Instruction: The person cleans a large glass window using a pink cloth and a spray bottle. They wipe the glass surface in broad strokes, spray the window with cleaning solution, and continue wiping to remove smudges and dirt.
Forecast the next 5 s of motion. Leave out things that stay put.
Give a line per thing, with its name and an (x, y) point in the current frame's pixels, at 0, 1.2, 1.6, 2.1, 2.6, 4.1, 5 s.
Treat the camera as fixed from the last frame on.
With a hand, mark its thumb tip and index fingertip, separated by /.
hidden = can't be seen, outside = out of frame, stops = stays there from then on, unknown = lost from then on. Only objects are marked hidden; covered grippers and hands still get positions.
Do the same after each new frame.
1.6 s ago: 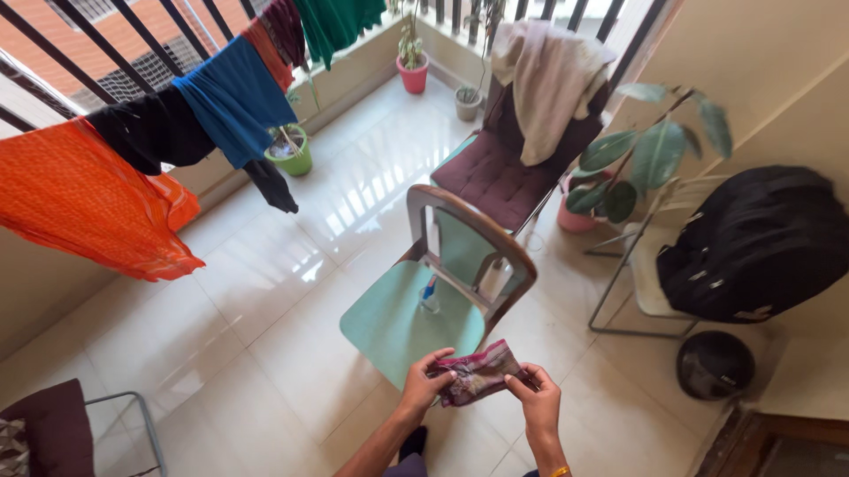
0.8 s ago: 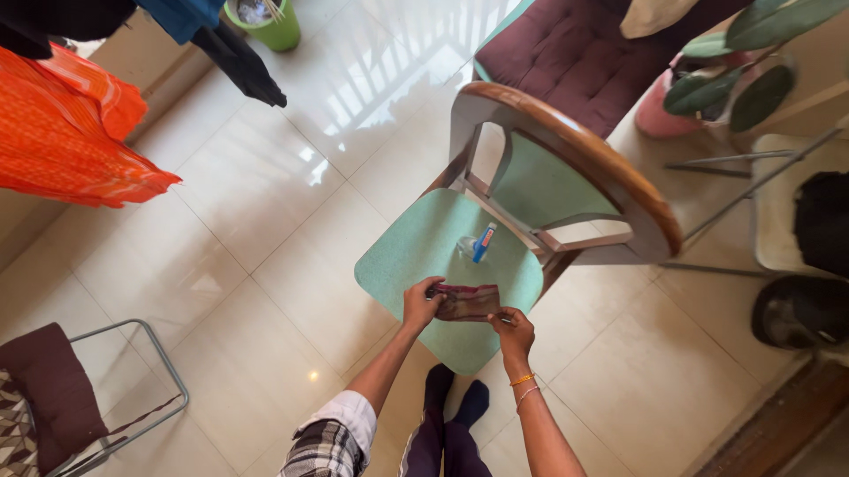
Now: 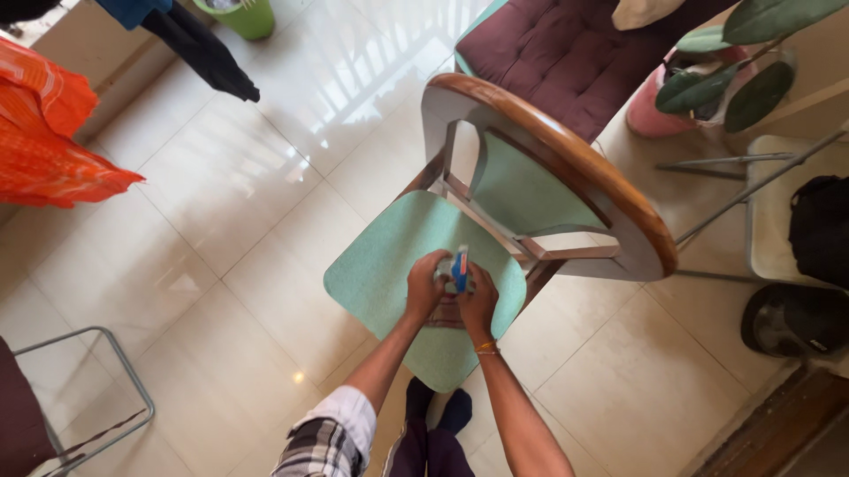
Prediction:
clear spray bottle with blue nozzle: (454, 273) outside hidden hidden outside outside outside
left hand: (444, 274)/(447, 250) outside outside outside outside outside outside
right hand: (461, 280)/(468, 258) outside outside outside outside outside outside

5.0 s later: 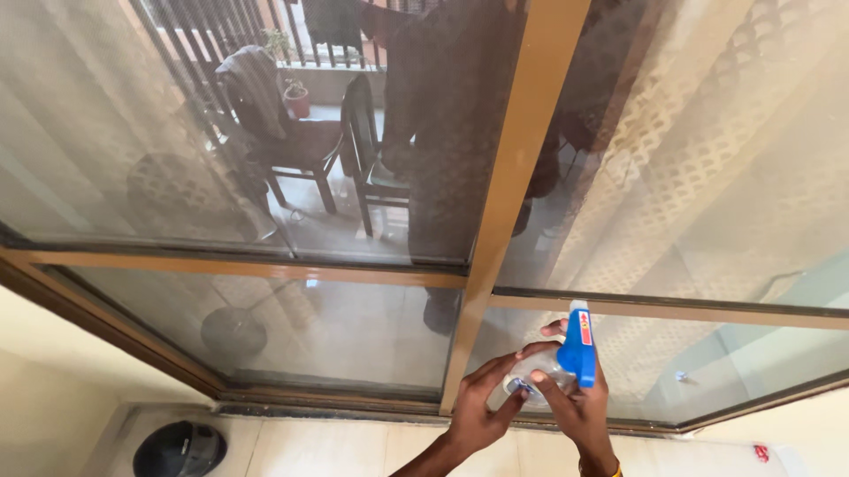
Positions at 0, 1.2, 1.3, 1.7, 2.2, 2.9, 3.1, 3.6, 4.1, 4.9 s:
clear spray bottle with blue nozzle: (550, 370) (606, 430) (621, 434) (660, 454) (650, 461) (626, 462) (617, 457) (617, 462) outside outside
left hand: (523, 393)/(519, 353) (569, 443)/(569, 408) (584, 448)/(584, 415) (615, 463)/(618, 432) (604, 471)/(607, 437) (589, 476)/(588, 442) outside/(576, 440) outside/(574, 446) outside/(639, 443) outside/(657, 475)
right hand: (533, 372)/(557, 326) (597, 433)/(604, 388) (617, 441)/(617, 403) (653, 436)/(668, 437) (647, 443)/(662, 436) (618, 450)/(634, 447) (611, 446)/(622, 442) (612, 451)/(618, 446) (679, 475)/(709, 475) outside

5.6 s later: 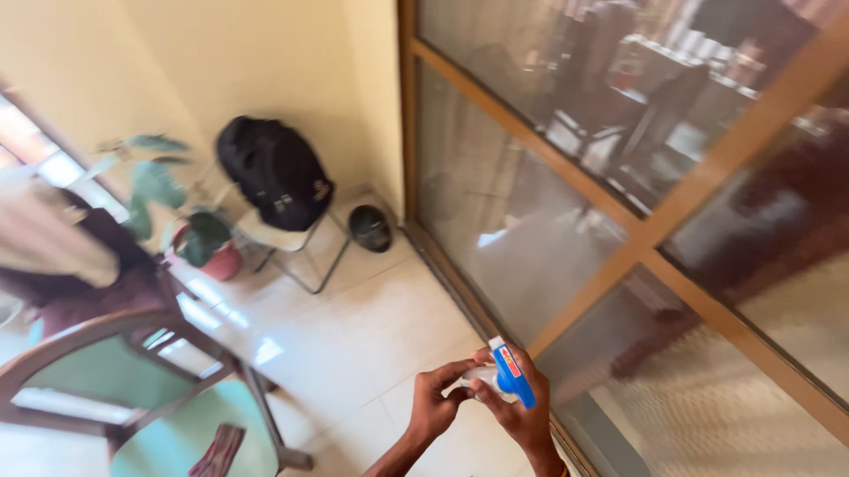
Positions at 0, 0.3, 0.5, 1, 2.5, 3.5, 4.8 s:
pink checked cloth: (219, 452) (219, 452) (219, 452) (219, 452) (219, 452) (236, 392) (184, 368)
clear spray bottle with blue nozzle: (496, 379) (395, 406) (332, 452) outside (194, 359) (193, 378) (193, 378)
left hand: (470, 392)/(475, 364) (379, 430)/(377, 401) outside/(308, 445) outside (197, 373)/(175, 361) (224, 392)/(207, 403) (164, 414)/(163, 379)
right hand: (474, 380)/(492, 345) (379, 440)/(386, 396) outside/(318, 443) outside (196, 369)/(192, 352) (233, 380)/(236, 360) (225, 359)/(224, 333)

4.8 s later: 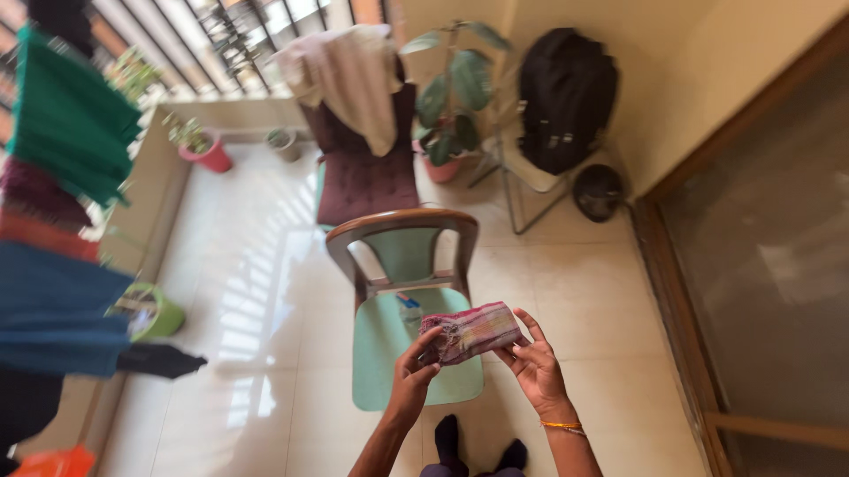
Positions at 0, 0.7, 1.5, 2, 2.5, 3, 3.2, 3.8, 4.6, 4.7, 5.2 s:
pink checked cloth: (471, 333) (651, 378) outside outside outside outside outside outside outside outside outside
left hand: (435, 370)/(442, 328) (615, 389)/(640, 367) outside outside outside outside outside outside outside outside outside
right hand: (516, 348)/(515, 311) (709, 433)/(741, 412) outside outside outside outside outside outside outside outside outside

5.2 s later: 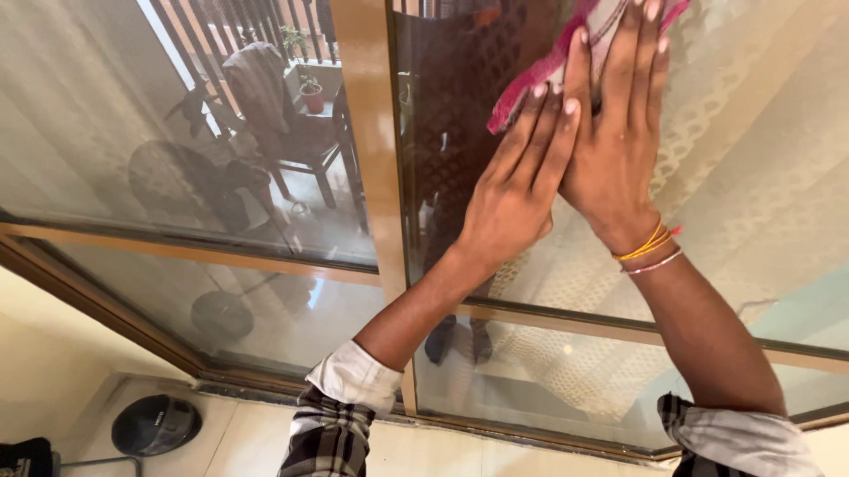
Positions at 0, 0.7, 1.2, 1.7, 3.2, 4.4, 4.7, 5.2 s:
pink checked cloth: (590, 46) (496, 243) (520, 157) (497, 178) (549, 284) (468, 257) (482, 232) (580, 199)
left hand: (536, 174)/(567, 105) (446, 280)/(458, 258) (421, 171)/(414, 134) (424, 177)/(419, 139) (431, 198)/(425, 163) (427, 260)/(427, 238) (424, 259)/(422, 239) (422, 260)/(419, 238)
right hand: (560, 97)/(579, 26) (499, 270)/(492, 244) (489, 197)/(493, 157) (479, 205)/(475, 177) (527, 295)/(541, 279) (458, 271)/(453, 253) (467, 251)/(467, 234) (553, 220)/(584, 192)

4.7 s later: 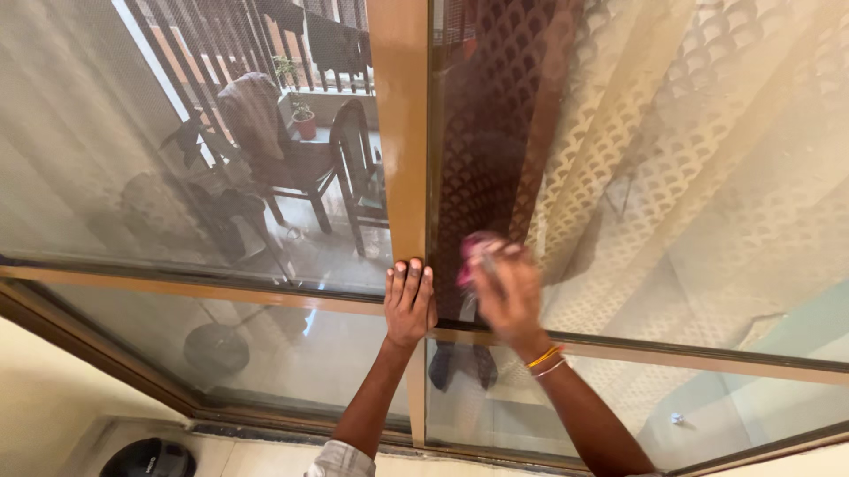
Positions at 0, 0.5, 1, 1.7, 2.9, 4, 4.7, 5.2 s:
pink checked cloth: (488, 258) (586, 225) (540, 200) (480, 205) (456, 171) (473, 179) (698, 210) (480, 226)
left hand: (428, 286)/(426, 266) (426, 287)/(423, 266) (433, 254)/(427, 228) (432, 234)/(430, 201) (428, 235)/(428, 207) stops
right hand: (474, 278)/(474, 262) (559, 245)/(590, 218) (526, 218)/(526, 192) (476, 225)/(463, 200) (442, 204)/(428, 177) (469, 213)/(461, 181) (684, 226)/(730, 187) (472, 248)/(459, 227)

